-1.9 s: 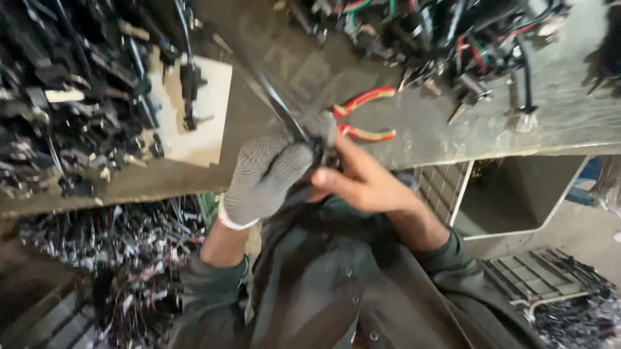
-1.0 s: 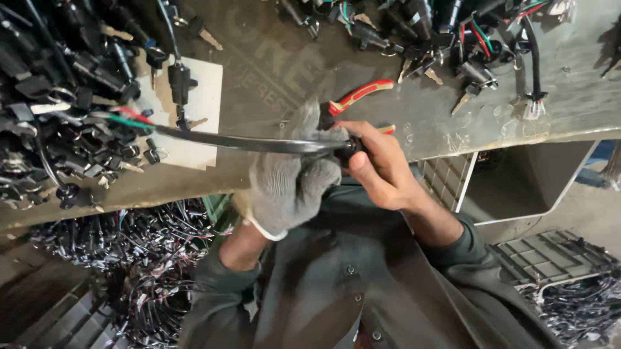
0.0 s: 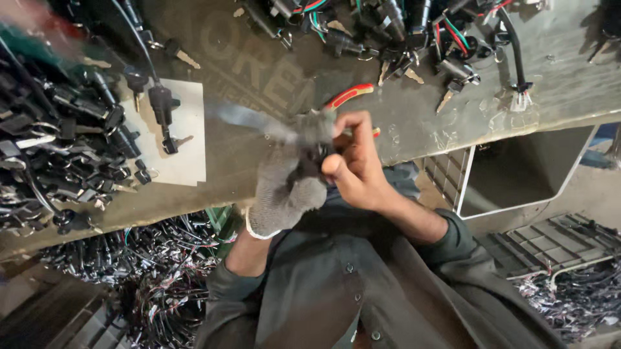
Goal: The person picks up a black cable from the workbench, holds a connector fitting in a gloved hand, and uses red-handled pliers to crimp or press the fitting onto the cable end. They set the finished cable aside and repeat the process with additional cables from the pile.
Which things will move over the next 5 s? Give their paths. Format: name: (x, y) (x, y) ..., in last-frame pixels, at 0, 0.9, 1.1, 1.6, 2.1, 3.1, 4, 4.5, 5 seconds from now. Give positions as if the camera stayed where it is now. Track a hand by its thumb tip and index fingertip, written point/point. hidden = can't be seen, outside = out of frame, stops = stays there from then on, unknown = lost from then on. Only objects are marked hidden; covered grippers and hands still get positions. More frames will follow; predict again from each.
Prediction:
red-handled pliers: (344, 103) (332, 139) (341, 143) (336, 147) (338, 149) (341, 148) (349, 153) (326, 118) (337, 106)
black cable with key switch: (277, 131) (330, 124) (333, 116) (340, 121) (350, 108) (347, 113) (385, 152) (180, 174) hidden
left hand: (328, 176)/(328, 161) (332, 191)/(285, 135) (328, 186)/(291, 122) (319, 164)/(279, 133) (298, 159)/(292, 136) (330, 171)/(295, 111) (325, 211)/(341, 152) (217, 172)/(159, 106) (298, 87)/(271, 17)
right hand: (322, 165)/(323, 132) (319, 137)/(326, 122) (312, 142)/(337, 118) (333, 152)/(331, 128) (339, 156)/(346, 135) (334, 143)/(335, 127) (306, 154)/(339, 134) (318, 147)/(331, 98) unknown

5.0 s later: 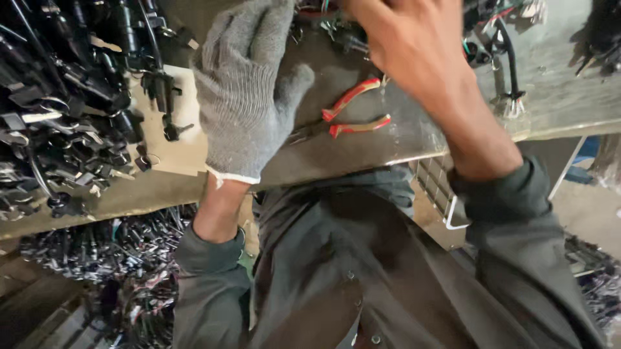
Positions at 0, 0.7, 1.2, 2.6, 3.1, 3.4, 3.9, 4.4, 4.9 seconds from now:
red-handled pliers: (338, 120) (338, 120) (338, 120) (338, 120) (338, 120) (338, 120) (338, 120) (387, 103) (341, 145)
black cable with key switch: hidden (195, 228) (209, 165) (234, 151) (243, 134) (265, 184) (265, 88) (331, 108) (357, 113)
left hand: (305, 90)/(282, 21) (292, 181)/(301, 162) (268, 178)/(288, 143) (322, 168)/(304, 140) (323, 168)/(325, 140) (327, 195)/(330, 169) (294, 146)/(293, 121) (298, 163)/(311, 141) (307, 180)/(298, 121)

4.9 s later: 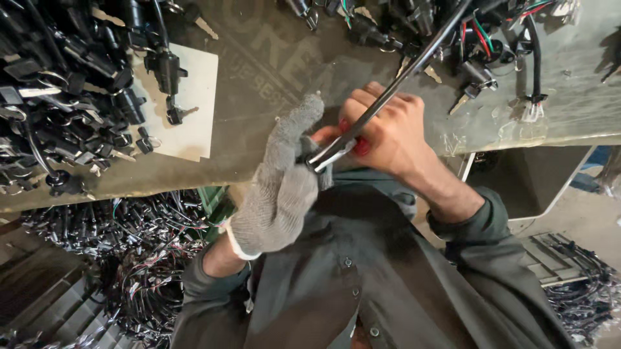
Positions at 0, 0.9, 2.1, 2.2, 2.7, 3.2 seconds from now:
red-handled pliers: (354, 142) (355, 151) (362, 154) (364, 155) (367, 156) (367, 168)
black cable with key switch: (374, 109) (364, 102) (392, 119) (391, 118) (389, 123) (403, 154)
left hand: (316, 176)/(310, 113) (316, 154)/(309, 129) (339, 196)/(332, 132) (337, 188)/(330, 129) (342, 185)/(340, 133) (348, 218)/(362, 160)
right hand: (323, 141)/(356, 129) (346, 153)/(362, 137) (351, 152)/(359, 133) (349, 149)/(362, 134) (339, 144)/(362, 137) (324, 161)/(357, 153)

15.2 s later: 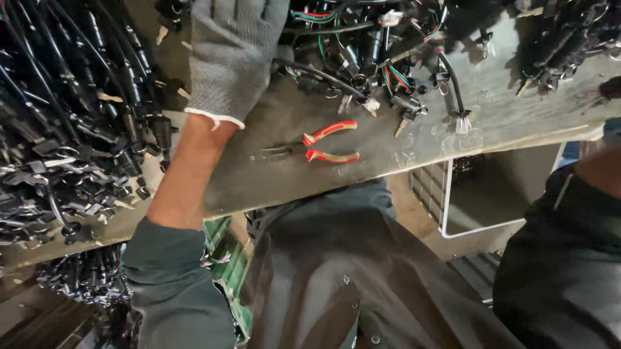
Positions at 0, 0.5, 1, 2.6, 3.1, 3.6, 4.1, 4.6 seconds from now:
bunch of black key-switch cables: (286, 44) (153, 110) (149, 174) (315, 58) (339, 53) (323, 65) stops
black cable with key switch: hidden hidden hidden hidden hidden hidden (342, 132) (273, 241)
left hand: (264, 32)/outside (84, 69)/(23, 16) (115, 152)/(25, 88) (326, 96)/(337, 70) (322, 72)/(334, 42) (339, 143)/(300, 68) (315, 204)/(325, 186) (255, 202)/(263, 181)

